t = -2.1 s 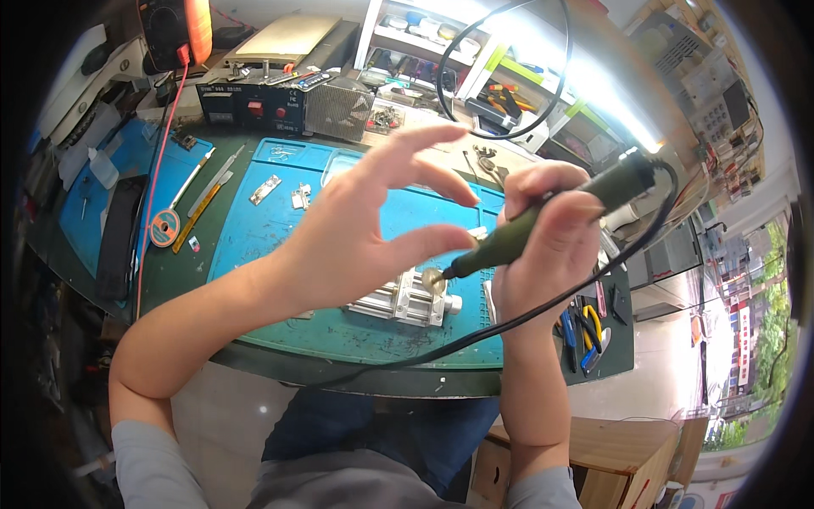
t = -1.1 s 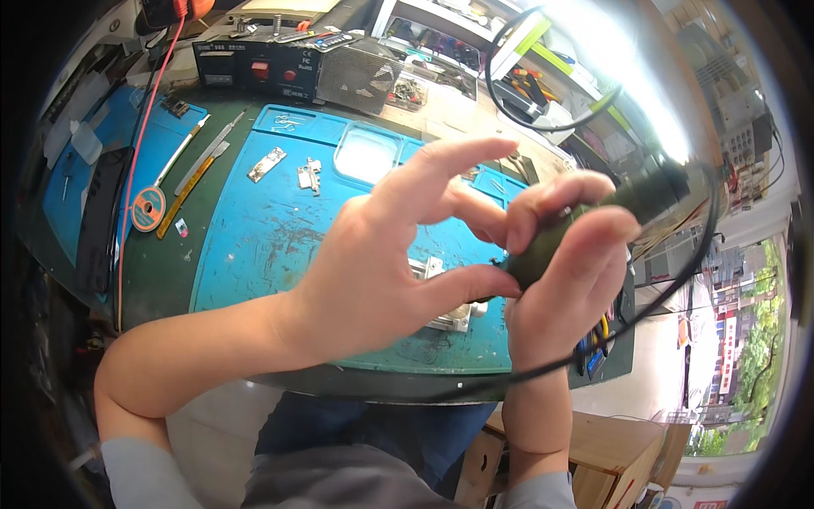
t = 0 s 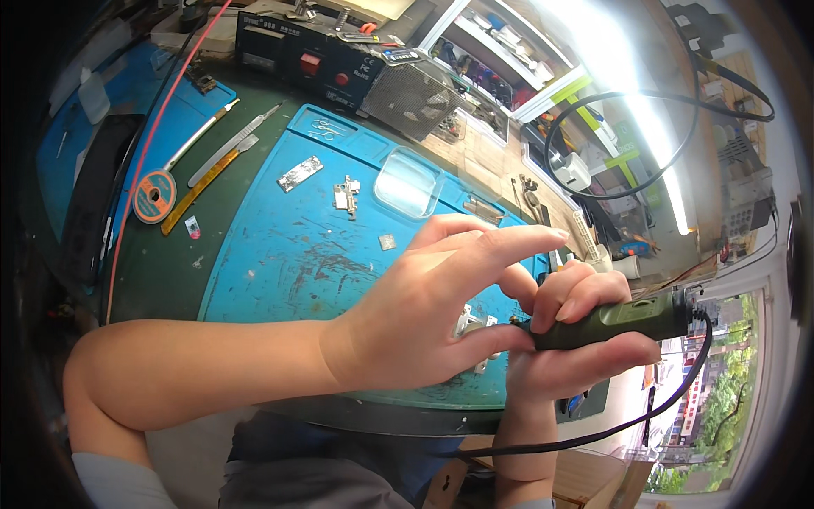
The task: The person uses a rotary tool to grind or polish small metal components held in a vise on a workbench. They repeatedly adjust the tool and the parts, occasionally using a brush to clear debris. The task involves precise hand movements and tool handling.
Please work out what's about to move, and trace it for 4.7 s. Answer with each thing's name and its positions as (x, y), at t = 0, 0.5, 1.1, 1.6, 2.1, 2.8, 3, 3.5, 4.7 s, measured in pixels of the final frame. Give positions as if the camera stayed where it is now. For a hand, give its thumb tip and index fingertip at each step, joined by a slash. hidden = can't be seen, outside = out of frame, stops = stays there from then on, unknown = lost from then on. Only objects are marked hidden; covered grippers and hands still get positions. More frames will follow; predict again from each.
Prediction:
right hand: (669, 371)/(564, 306) (652, 386)/(557, 299) (650, 371)/(554, 296) (652, 367)/(553, 292) (640, 395)/(569, 296) (648, 367)/(570, 288) (650, 367)/(570, 289) (657, 371)/(569, 289) unknown

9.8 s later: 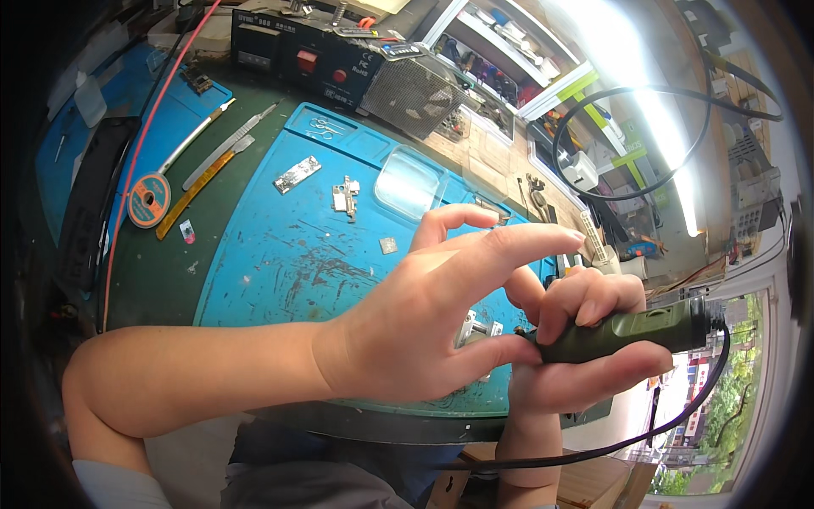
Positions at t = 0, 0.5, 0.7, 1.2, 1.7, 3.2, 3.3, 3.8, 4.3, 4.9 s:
green corded rotary tool: (600, 336) (595, 328) (595, 327) (594, 328) (593, 326) (602, 342) (598, 339) (634, 307) (619, 303) (610, 301)
left hand: (518, 353)/(571, 237) (513, 348)/(569, 236) (514, 351)/(567, 236) (508, 352)/(563, 239) (510, 350)/(563, 237) (515, 356)/(568, 244) (511, 355)/(567, 242) (504, 247)/(513, 231) (451, 147)/(477, 112) (398, 123)/(417, 112)
right hand: (684, 372)/(580, 304) (672, 368)/(578, 293) (670, 362)/(577, 292) (666, 359)/(576, 289) (668, 359)/(575, 290) (669, 381)/(584, 299) (668, 376)/(583, 299) (713, 335)/(666, 262) (685, 277)/(641, 256) (668, 273)/(625, 260)

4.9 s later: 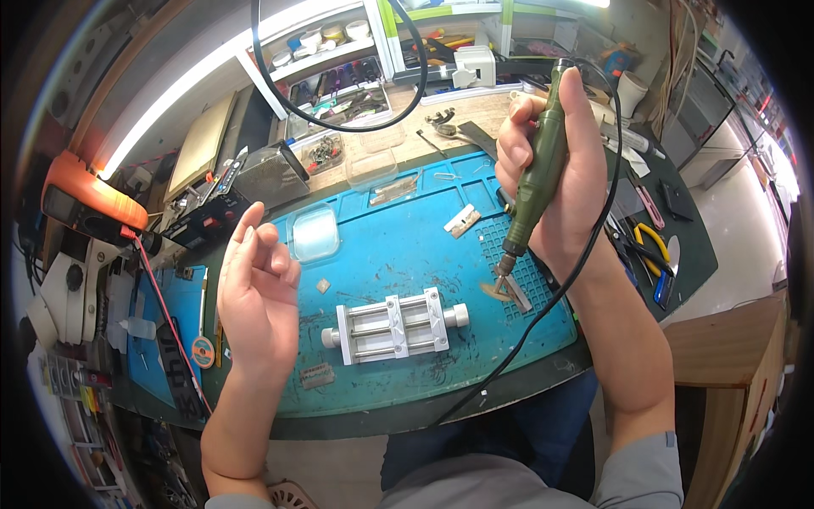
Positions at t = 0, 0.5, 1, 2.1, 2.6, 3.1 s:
left hand: (246, 232)/(260, 206) (255, 234)/(270, 211) (263, 234)/(275, 209) unknown
right hand: (585, 77)/(515, 120) (580, 78)/(514, 127) (571, 77)/(509, 121) (573, 77)/(507, 130) (568, 77)/(505, 123) (566, 77)/(507, 123)

